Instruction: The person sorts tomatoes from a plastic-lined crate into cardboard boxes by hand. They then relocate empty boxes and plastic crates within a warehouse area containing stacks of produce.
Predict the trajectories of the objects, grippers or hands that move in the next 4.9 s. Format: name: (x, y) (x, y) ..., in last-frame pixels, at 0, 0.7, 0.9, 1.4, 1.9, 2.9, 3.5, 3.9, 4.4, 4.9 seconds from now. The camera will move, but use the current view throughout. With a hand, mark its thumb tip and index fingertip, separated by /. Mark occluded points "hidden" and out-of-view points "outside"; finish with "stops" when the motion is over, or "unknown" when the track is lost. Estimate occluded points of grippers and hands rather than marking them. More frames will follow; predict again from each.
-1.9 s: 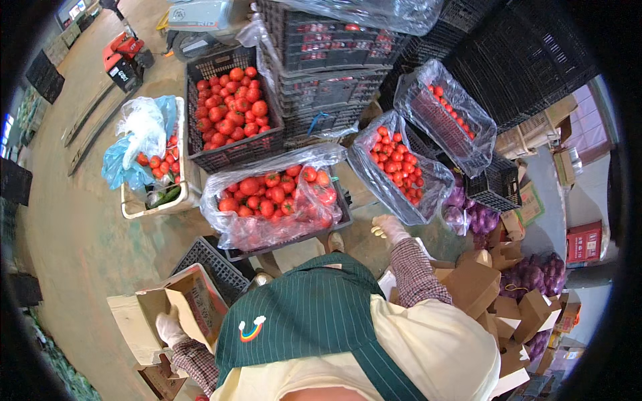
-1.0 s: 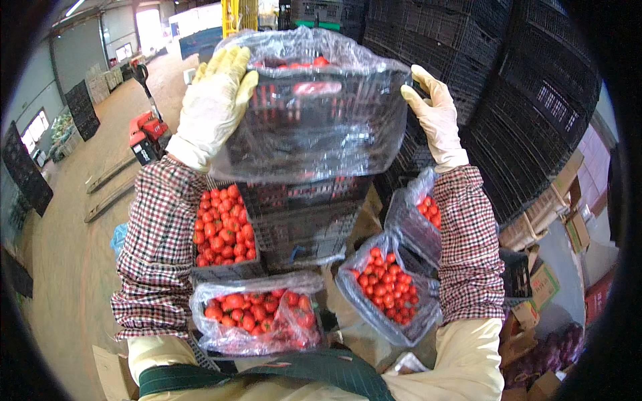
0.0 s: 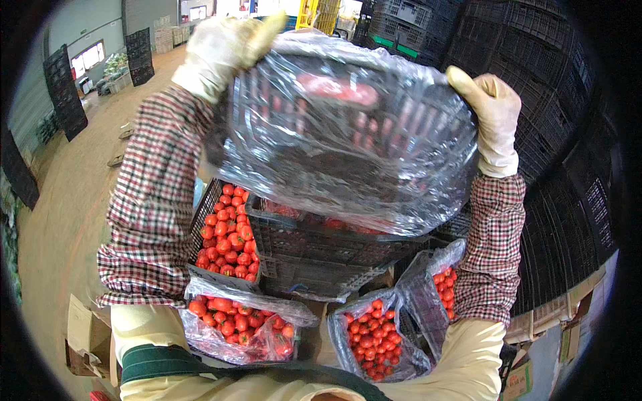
black plastic crate of tomatoes: (341, 135) (274, 117) (273, 149) (269, 153) (320, 172) (338, 187) (340, 221) (328, 220) (346, 206) (349, 212)
clear plastic crate liner: (341, 138) (276, 123) (270, 155) (269, 156) (318, 178) (344, 176) (342, 210) (333, 213) (344, 201) (357, 208)
left hand: (262, 37)/(252, 31) (206, 81)/(243, 83) (225, 111)/(223, 106) (145, 114)/(166, 126) (138, 88)/(147, 99) (148, 89)/(157, 100) (79, 190)/(104, 187) (82, 206)/(107, 197) (203, 101)/(217, 96) (222, 106)/(218, 121)
right hand: (452, 76)/(470, 100) (196, 126)/(218, 109) (383, 84)/(377, 51) (369, 87)/(356, 78) (358, 193)/(356, 192) (445, 264)/(484, 256) outside/(477, 356) (525, 233)/(525, 223) (526, 247)/(522, 227) (508, 285)/(509, 267)

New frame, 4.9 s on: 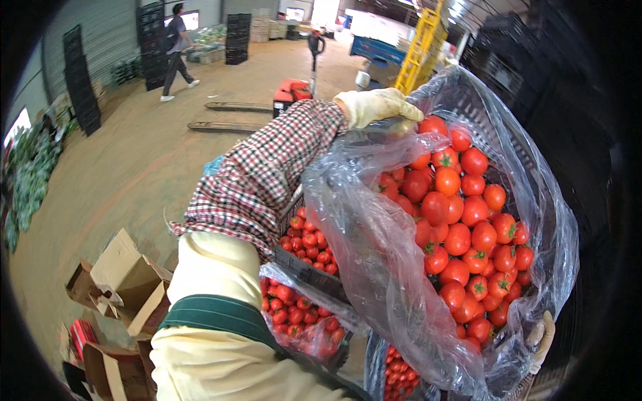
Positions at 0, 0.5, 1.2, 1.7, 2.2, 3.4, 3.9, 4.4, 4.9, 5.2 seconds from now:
black plastic crate of tomatoes: (446, 236) (435, 249) (346, 262) (349, 225) (362, 239) (361, 237) (363, 227) stops
clear plastic crate liner: (441, 236) (441, 227) (357, 224) (357, 196) (369, 211) (366, 209) (365, 211) (369, 208) (371, 205) (366, 218)
left hand: (422, 121)/(411, 130) (476, 93)/(461, 96) (313, 173)/(309, 175) (303, 158)/(302, 158) (322, 167)/(320, 167) (324, 177)/(322, 171) (351, 154)/(364, 143) (358, 137)/(357, 139) (356, 158)/(358, 155) (353, 193)/(354, 184)
right hand: (540, 326)/(544, 314) (531, 333)/(528, 339) (460, 256)/(460, 256) (438, 219)/(437, 222) (443, 235)/(452, 245) (387, 211)/(391, 212) (413, 198)/(414, 188) (445, 207)/(445, 210) (444, 191)/(439, 194) (351, 205)/(360, 203)

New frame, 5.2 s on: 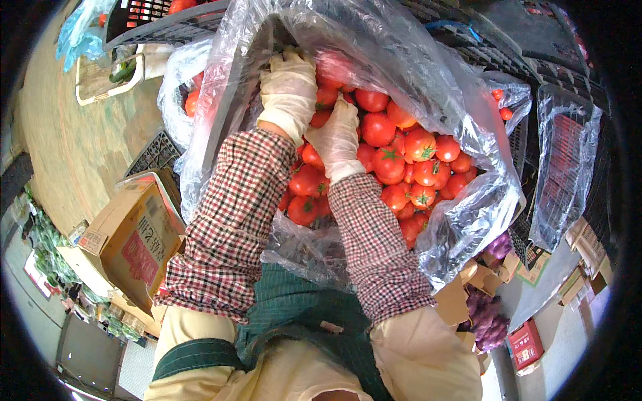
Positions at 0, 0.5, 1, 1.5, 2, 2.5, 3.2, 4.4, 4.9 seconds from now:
large red tomato: (283, 102) (278, 194) (272, 251) (280, 262) (286, 248) (279, 289) (233, 317) (152, 270) hidden
orange-red tomato: hidden (369, 181) (304, 227) (309, 238) (311, 223) (322, 273) (266, 306) (134, 259) hidden
orange-red tomato: (403, 114) (403, 114) (403, 114) (397, 134) (350, 197) (298, 271) (239, 302) hidden hidden
pair of red tomatoes: hidden hidden hidden hidden hidden hidden (389, 198) (130, 265) hidden
left hand: (308, 86)/(300, 57) (236, 180)/(297, 138) (257, 234)/(308, 169) (284, 239)/(320, 210) (284, 213)/(316, 202) (277, 290)/(329, 261) (220, 316)/(278, 293) (126, 268)/(139, 259) (158, 259)/(159, 247)
right hand: (315, 117)/(332, 96) (391, 156)/(364, 142) (333, 218)/(314, 203) (409, 132)/(402, 118) (358, 171)/(327, 169) (412, 154)/(412, 133) (384, 187)/(396, 162) (121, 275)/(127, 257) (141, 285)/(145, 277)

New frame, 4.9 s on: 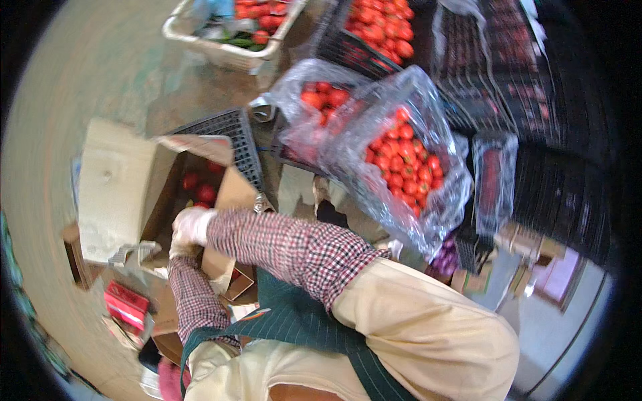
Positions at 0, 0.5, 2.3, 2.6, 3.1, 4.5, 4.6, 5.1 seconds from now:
red tomato: hidden hidden (399, 206) (406, 210) (403, 196) (409, 216) (410, 218) (432, 229)
red tomato: hidden hidden (383, 154) (378, 154) (411, 181) (417, 204) (419, 206) (446, 209)
large red tomato: hidden hidden hidden hidden hidden (426, 221) (429, 224) (446, 229)
orange-red tomato: hidden hidden hidden hidden (413, 145) (380, 151) (388, 154) (435, 167)
left hand: (200, 222)/(200, 211) (247, 176)/(235, 160) (397, 194)/(400, 201) (404, 199)/(408, 207) (411, 178)/(402, 170) (423, 230)/(428, 214) (424, 235)/(432, 215) (440, 242)/(450, 218)
right hand: (181, 242)/(183, 237) (381, 178)/(397, 161) (386, 154)/(389, 145) (374, 152)/(380, 147) (422, 165)/(406, 165) (378, 148)/(386, 143) (388, 150)/(390, 145) (448, 153)/(431, 139)

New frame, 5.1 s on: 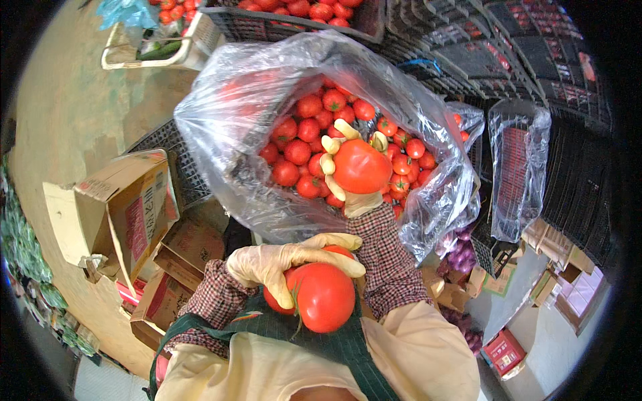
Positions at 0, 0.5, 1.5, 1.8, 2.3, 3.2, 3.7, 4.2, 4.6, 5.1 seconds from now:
red tomato: (281, 297) (111, 300) hidden hidden hidden hidden hidden hidden hidden hidden
red tomato: (338, 258) (97, 260) hidden hidden hidden hidden hidden hidden hidden hidden
large red tomato: (321, 297) (88, 279) hidden hidden hidden hidden hidden hidden hidden hidden
orange-red tomato: (361, 167) (101, 252) hidden hidden hidden hidden hidden hidden hidden hidden
red tomato: hidden hidden (332, 132) (337, 148) (339, 164) (216, 222) hidden hidden hidden hidden
red tomato: hidden hidden hidden hidden hidden hidden (322, 164) (319, 162) (293, 205) (253, 242)
red tomato: hidden hidden hidden hidden hidden hidden hidden (299, 151) (299, 151) (314, 158)
left hand: (279, 324)/(355, 271) (86, 297)/(96, 270) (121, 233)/(115, 217) (325, 161)/(321, 142) (315, 161)/(355, 123) (209, 221)/(231, 191) (172, 119)/(191, 103) (200, 246)/(201, 231) (282, 206)/(303, 187) (253, 228)/(276, 216)
right hand: (389, 138)/(336, 123) (80, 248)/(75, 244) (325, 139)/(345, 125) (326, 154)/(363, 121) (390, 168)/(392, 142) (310, 213)/(308, 204) (345, 203)/(342, 199) (310, 164)/(329, 152) (321, 187)/(315, 196) (323, 149)/(313, 150)

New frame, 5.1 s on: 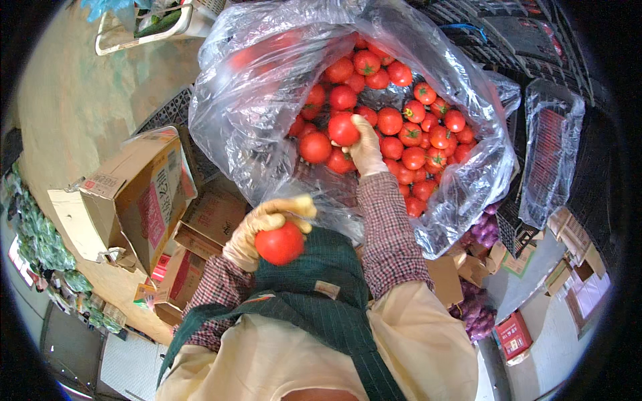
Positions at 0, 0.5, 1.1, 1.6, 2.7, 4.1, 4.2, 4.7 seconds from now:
red tomato: (280, 242) (267, 269) (274, 253) (300, 273) (147, 333) hidden hidden hidden
red tomato: (344, 128) (304, 241) (301, 216) (344, 244) (139, 288) hidden hidden hidden
red tomato: (315, 147) (323, 163) (335, 189) (325, 272) (126, 281) hidden hidden hidden
orange tomato with green stem: (389, 121) (389, 121) (389, 121) (391, 121) (119, 305) (89, 385) (89, 384) (93, 395)
left hand: (279, 221)/(304, 201) (282, 248)/(323, 206) (282, 221)/(306, 189) (308, 287)/(352, 263) (107, 299)/(123, 264) unknown
right hand: (355, 118)/(342, 118) (330, 145)/(337, 135) (341, 175)/(322, 163) (385, 131)/(382, 104) (113, 364)/(88, 214) unknown

